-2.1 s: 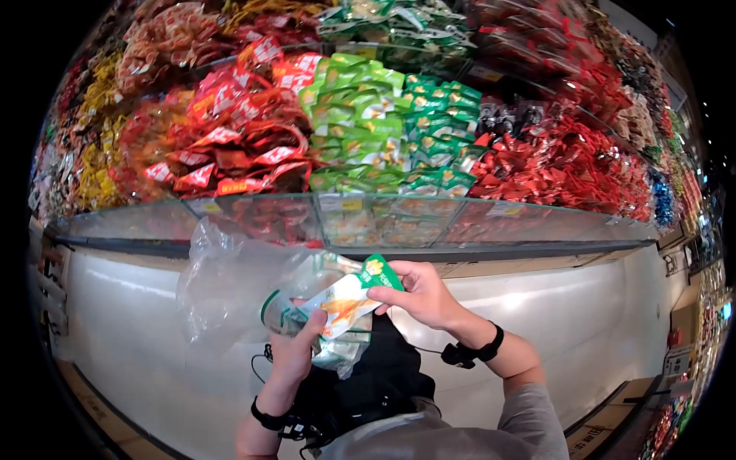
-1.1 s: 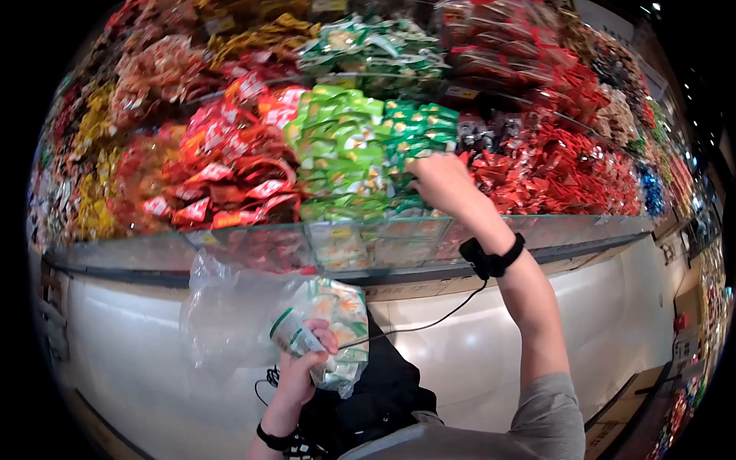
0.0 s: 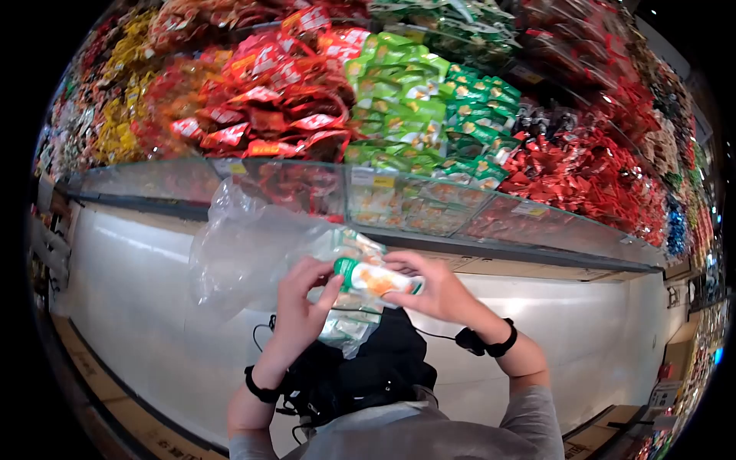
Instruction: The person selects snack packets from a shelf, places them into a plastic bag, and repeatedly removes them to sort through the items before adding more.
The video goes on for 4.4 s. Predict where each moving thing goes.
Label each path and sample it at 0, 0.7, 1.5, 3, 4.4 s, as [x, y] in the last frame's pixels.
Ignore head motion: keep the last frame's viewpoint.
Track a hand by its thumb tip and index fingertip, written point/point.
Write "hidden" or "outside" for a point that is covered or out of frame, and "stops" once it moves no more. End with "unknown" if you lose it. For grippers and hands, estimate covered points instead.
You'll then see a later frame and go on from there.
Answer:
clear plastic bag of snack packets: [282, 259] [282, 259] [282, 259] [286, 275] [313, 266]
green and white snack packet: [375, 279] [484, 176] [503, 123] hidden hidden
left hand: [339, 279]/[339, 268] [330, 288]/[325, 278] [324, 290]/[322, 282] [237, 300]/[233, 297] [277, 295]/[271, 296]
right hand: [387, 300]/[387, 264] [507, 185]/[503, 170] [501, 126]/[505, 115] [311, 260]/[310, 252] [324, 241]/[325, 226]

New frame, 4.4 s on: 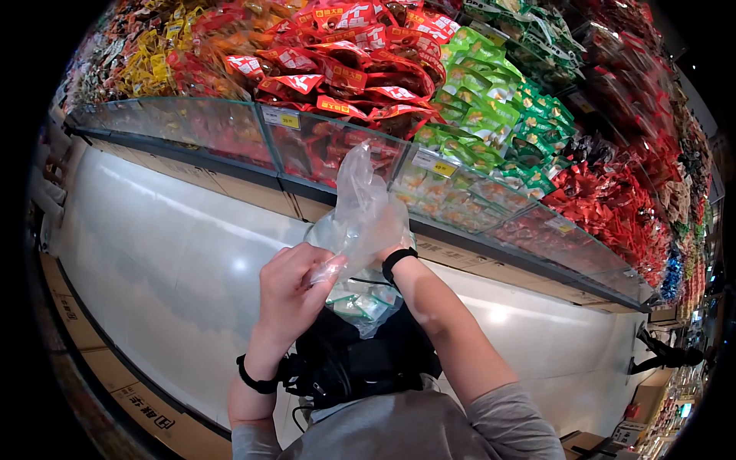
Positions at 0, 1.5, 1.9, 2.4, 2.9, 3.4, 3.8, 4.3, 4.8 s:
clear plastic bag of snack packets: [362, 239] [355, 226] [360, 231] [358, 232] [343, 225] [352, 191] stops
green and white snack packet: hidden hidden hidden hidden hidden hidden [421, 259] [433, 240] [425, 245]
green and white snack packet: hidden hidden hidden hidden hidden hidden [372, 206] [361, 235] [382, 217]
green and white snack packet: hidden hidden hidden hidden [349, 254] [398, 276] [354, 252] [338, 253] [354, 233]
left hand: [336, 264]/[328, 264] [305, 234]/[299, 232] [316, 240]/[311, 237] [319, 248]/[315, 245] [297, 241]/[290, 235] [403, 314]/[386, 258] [382, 277]/[374, 259] [379, 276]/[372, 245] [389, 250]/[377, 224]
right hand: [360, 215]/[363, 200] [371, 252]/[353, 236] [359, 241]/[348, 230] [324, 249]/[324, 250] [376, 267]/[358, 257] [427, 280]/[427, 268] [422, 272]/[422, 228] [450, 291]/[463, 289] [439, 287]/[445, 232]

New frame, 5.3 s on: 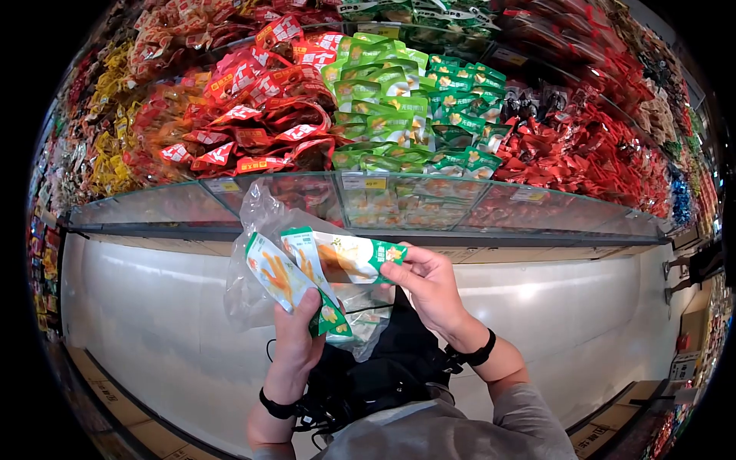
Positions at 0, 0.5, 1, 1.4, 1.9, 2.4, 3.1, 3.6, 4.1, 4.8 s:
green and white snack packet: [354, 258] [370, 243] [385, 234] [488, 50] [453, 76] [455, 79] [449, 82] [454, 80] hidden hidden
green and white snack packet: [305, 255] [324, 274] [346, 280] [340, 277] [350, 270] [360, 275] [367, 269] [355, 275] [379, 280] [386, 272]
green and white snack packet: [285, 279] [299, 291] [313, 291] [308, 290] [315, 280] [323, 282] [329, 276] [317, 283] [336, 286] [336, 294]
left hand: [312, 290]/[309, 262] [328, 305]/[318, 274] [343, 308]/[326, 274] [346, 304]/[335, 279] [351, 295]/[340, 271] [360, 300]/[345, 271] [365, 293]/[358, 275] [352, 301]/[345, 276] [353, 296]/[354, 277] [360, 299]/[350, 285]
right hand: [384, 269]/[377, 254] [415, 212]/[393, 222] [398, 236]/[392, 212] [511, 39]/[502, 25] [459, 68]/[455, 61] [460, 71]/[455, 62] [451, 93]/[443, 77] [454, 95]/[455, 75] [370, 275]/[363, 249] [385, 305]/[365, 259]

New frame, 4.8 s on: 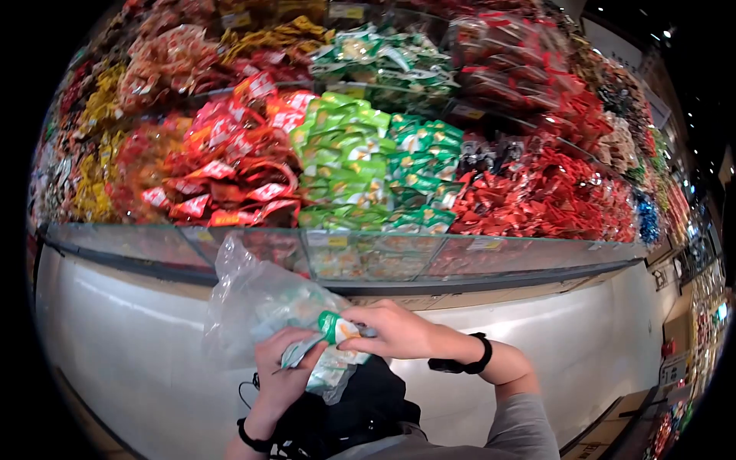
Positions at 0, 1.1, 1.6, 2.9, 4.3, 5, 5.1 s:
green and white snack packet: [343, 329] [440, 131] [438, 136] [428, 108] hidden hidden hidden
green and white snack packet: [299, 348] [283, 340] [289, 338] [293, 335] [326, 311] [374, 287] [424, 212]
left hand: [321, 352]/[311, 340] [314, 341]/[307, 330] [319, 341]/[311, 327] [322, 338]/[315, 330] [326, 336]/[322, 320] [323, 347]/[316, 325] [316, 348]/[311, 327]
right hand: [343, 357]/[323, 318] [446, 125]/[446, 114] [441, 134]/[439, 121] [446, 102]/[451, 93] [334, 303]/[334, 287] [387, 289]/[382, 280] [443, 213]/[437, 199]

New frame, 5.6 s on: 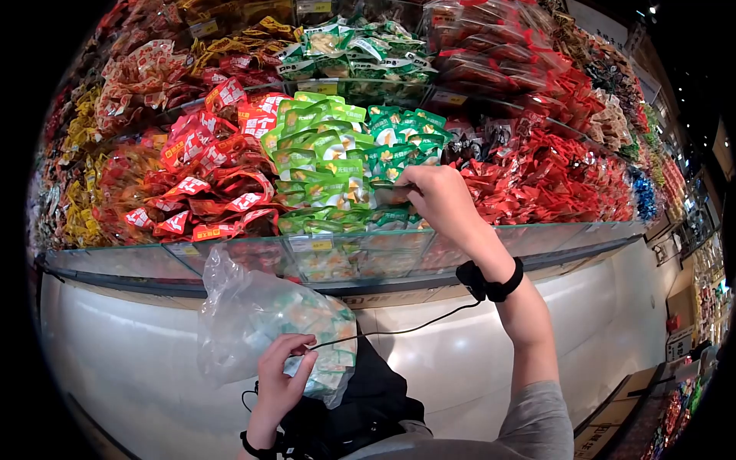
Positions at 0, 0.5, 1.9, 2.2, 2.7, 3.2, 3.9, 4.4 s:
clear plastic bag of snack packets: [276, 322] [276, 322] [249, 344] [272, 340] [281, 333] [256, 336] stops
left hand: [313, 355]/[311, 340] [321, 357]/[320, 343] [229, 378]/[224, 378] [249, 392]/[241, 386] [246, 375]/[241, 373] [228, 360]/[225, 362] stops
right hand: [414, 192]/[405, 189] [411, 192]/[410, 190] [288, 346]/[292, 338] [276, 316]/[273, 297] [292, 316]/[290, 309] [271, 338]/[256, 314] [283, 327]/[272, 311] [284, 338]/[269, 312]

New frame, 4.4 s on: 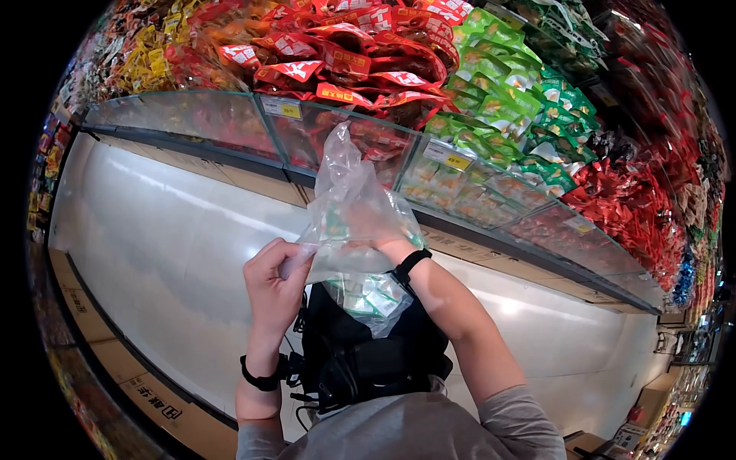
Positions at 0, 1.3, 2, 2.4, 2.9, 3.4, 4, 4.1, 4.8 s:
clear plastic bag of snack packets: [361, 230] [358, 231] [362, 237] [349, 223] [338, 218] [328, 226] stops
bunch of green and white snack packets: hidden hidden hidden [339, 267] [440, 232] [354, 274] [361, 300] [366, 299] [367, 289]
green and white snack packet: hidden hidden hidden hidden hidden [383, 293] [384, 328] [391, 325] [411, 319]
left hand: [308, 253]/[305, 257] [309, 254]/[305, 255] [314, 266]/[309, 265] [281, 256]/[282, 258] [295, 260]/[266, 232] [370, 322]/[373, 291] [382, 336]/[373, 302] [387, 337]/[378, 302] [392, 322]/[380, 297]
right hand: [350, 245]/[345, 210] [337, 267]/[326, 246] [329, 285]/[326, 264] [363, 285]/[357, 249] [396, 286]/[417, 241] [352, 336]/[369, 271] [379, 350]/[399, 274] [384, 345]/[401, 274] [412, 321]/[425, 299]

